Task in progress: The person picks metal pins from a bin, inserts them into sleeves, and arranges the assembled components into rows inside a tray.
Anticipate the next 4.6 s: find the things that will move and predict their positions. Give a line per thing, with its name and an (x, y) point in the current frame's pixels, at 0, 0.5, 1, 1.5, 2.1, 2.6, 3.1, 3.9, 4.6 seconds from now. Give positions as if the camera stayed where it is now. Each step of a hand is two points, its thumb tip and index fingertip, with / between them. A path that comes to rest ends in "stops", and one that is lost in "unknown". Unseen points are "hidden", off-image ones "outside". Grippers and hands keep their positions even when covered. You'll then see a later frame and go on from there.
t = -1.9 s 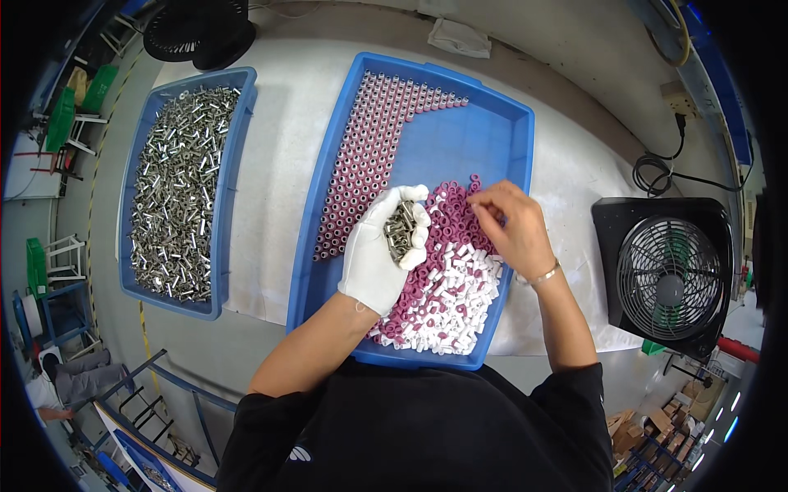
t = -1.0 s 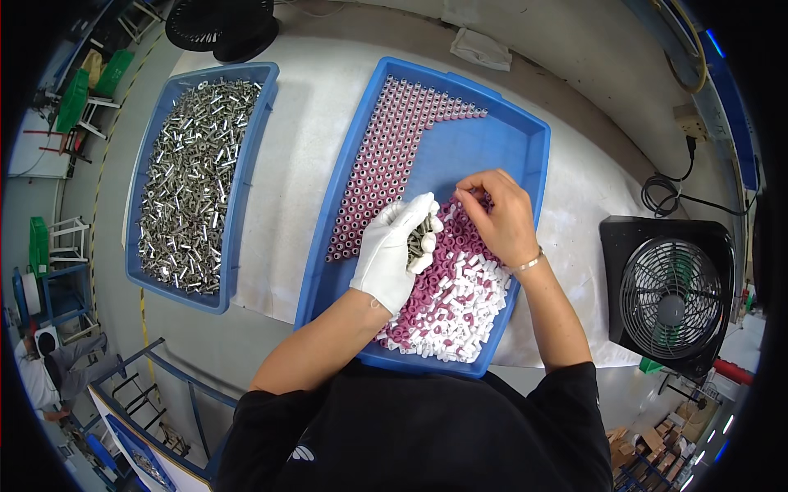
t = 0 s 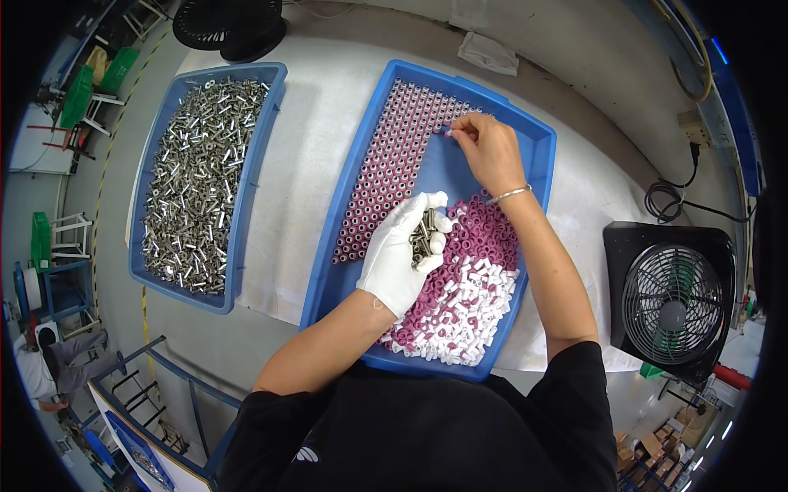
white sleeve with pink ring: hidden hidden (473, 267) (465, 205) (463, 207) (459, 215) (442, 205) (446, 130) (446, 130)
left hand: (417, 207)/(437, 199) (422, 202)/(446, 201) (428, 205)/(448, 202) (424, 203)/(444, 196) (433, 209)/(450, 190) (432, 207)/(449, 190) (420, 200)/(438, 187) stops
right hand: (456, 137)/(456, 134) (466, 171)/(467, 167) (484, 262)/(482, 258) (476, 206)/(472, 203) (464, 211)/(465, 207) (458, 223)/(461, 212) (452, 206)/(453, 201) (478, 180)/(480, 181) (497, 258)/(498, 255)

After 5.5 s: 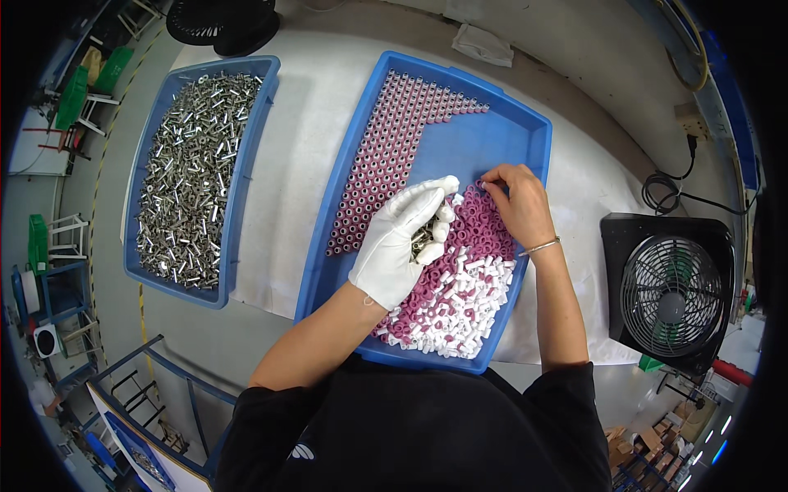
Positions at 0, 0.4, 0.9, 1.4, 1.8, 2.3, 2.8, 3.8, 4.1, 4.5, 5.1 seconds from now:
white sleeve with pink ring: (481, 184) (454, 214) (429, 229) (430, 196) (456, 120) (449, 119) stops
white sleeve with pink ring: hidden hidden hidden hidden hidden hidden (470, 258) (451, 215) (439, 223) (436, 204) (459, 116)
left hand: (430, 194)/(447, 183) (424, 195)/(434, 192) (427, 192)/(429, 196) (419, 186)/(432, 184) (412, 192)/(441, 186) (416, 190)/(442, 186) (426, 192)/(444, 190) (429, 196)/(432, 199) (425, 191)/(433, 196) unknown
right hand: (490, 186)/(489, 180) (461, 218)/(465, 211) (442, 233)/(441, 226) (444, 206)/(442, 199) (468, 126)/(468, 122) (473, 154)/(475, 149) (485, 256)/(479, 247) (461, 220)/(461, 214) (451, 229)/(451, 222) (450, 208)/(451, 202) (467, 118)/(469, 112)

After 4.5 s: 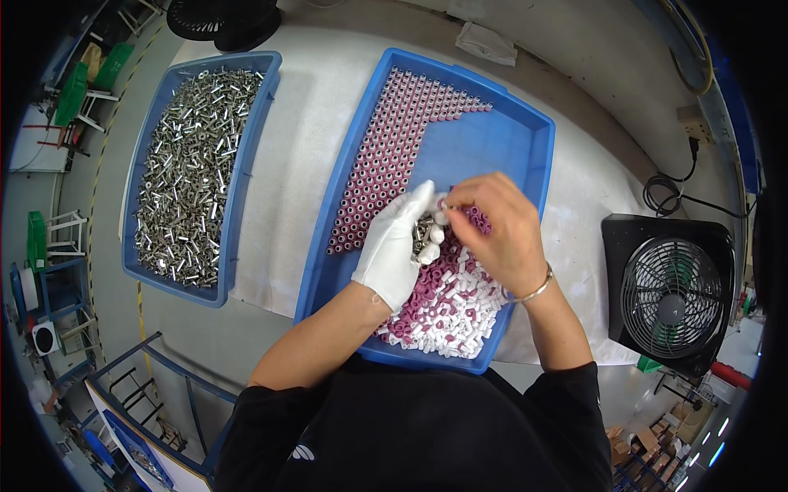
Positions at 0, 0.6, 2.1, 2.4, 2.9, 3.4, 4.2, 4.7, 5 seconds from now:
white sleeve with pink ring: (443, 203) (465, 114) stops
white sleeve with pink ring: hidden hidden (482, 198) (461, 219) (462, 165) (473, 114) stops
white sleeve with pink ring: hidden hidden hidden hidden hidden hidden (497, 268) (476, 248) (478, 238)
right hand: (455, 207)/(456, 201) (472, 117)/(474, 110) (487, 210)/(486, 205) (467, 228)/(463, 217) (472, 172)/(470, 167) (480, 117)/(480, 112) (508, 267)/(501, 260) (486, 259)/(485, 252) (477, 246)/(481, 241)

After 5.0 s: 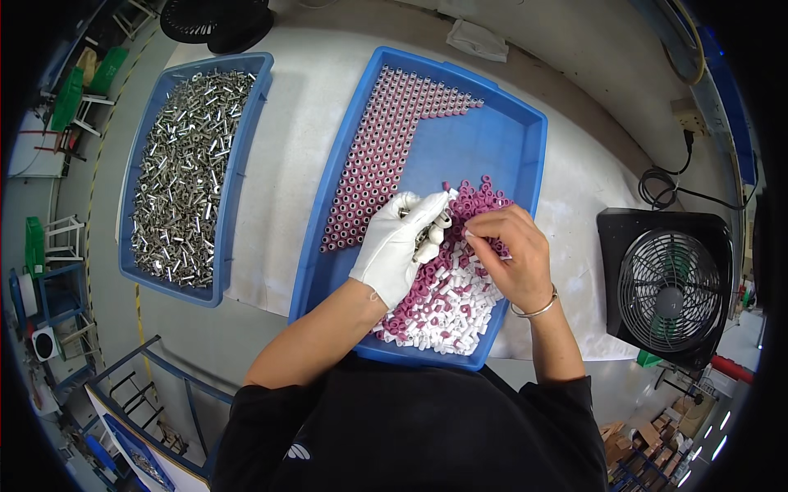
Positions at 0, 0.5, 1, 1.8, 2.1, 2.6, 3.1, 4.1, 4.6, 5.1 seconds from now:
white sleeve with pink ring: (467, 232) (441, 222) (476, 114) stops
white sleeve with pink ring: hidden hidden hidden (476, 258) (486, 247) (495, 176) (483, 175) (482, 114) stops
left hand: (434, 200)/(431, 204) (434, 201)/(436, 206) (413, 186)/(444, 193) (421, 193)/(442, 188) (427, 197)/(445, 188) (430, 195)/(447, 190) (431, 197)/(434, 197) (418, 191)/(444, 193) (416, 186)/(441, 187) (425, 188)/(445, 187)
right hand: (468, 241)/(472, 236) (451, 226)/(452, 223) (482, 119)/(482, 116) (491, 257)/(493, 256) (492, 253)/(494, 249) (501, 184)/(500, 177) (489, 185)/(490, 180) (489, 118)/(491, 114) (493, 136)/(494, 132) (489, 257)/(489, 256)

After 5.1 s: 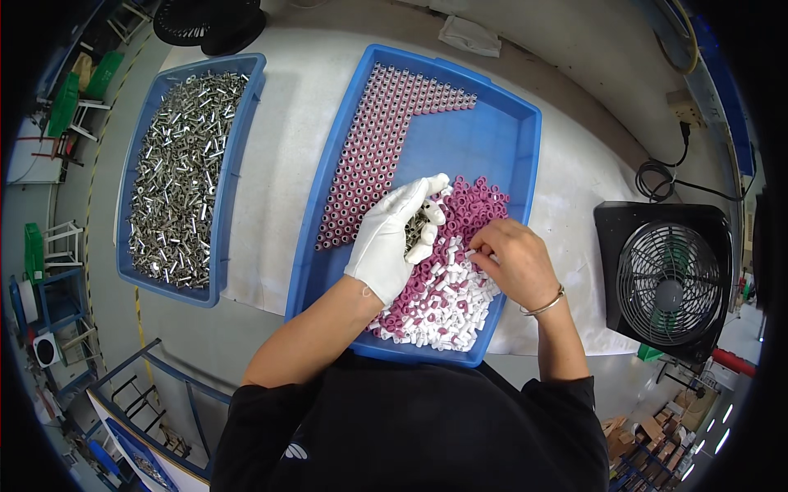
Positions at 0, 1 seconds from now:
white sleeve: (470, 253) (478, 179)
right hand: (485, 253)/(484, 252) (488, 181)/(485, 177)

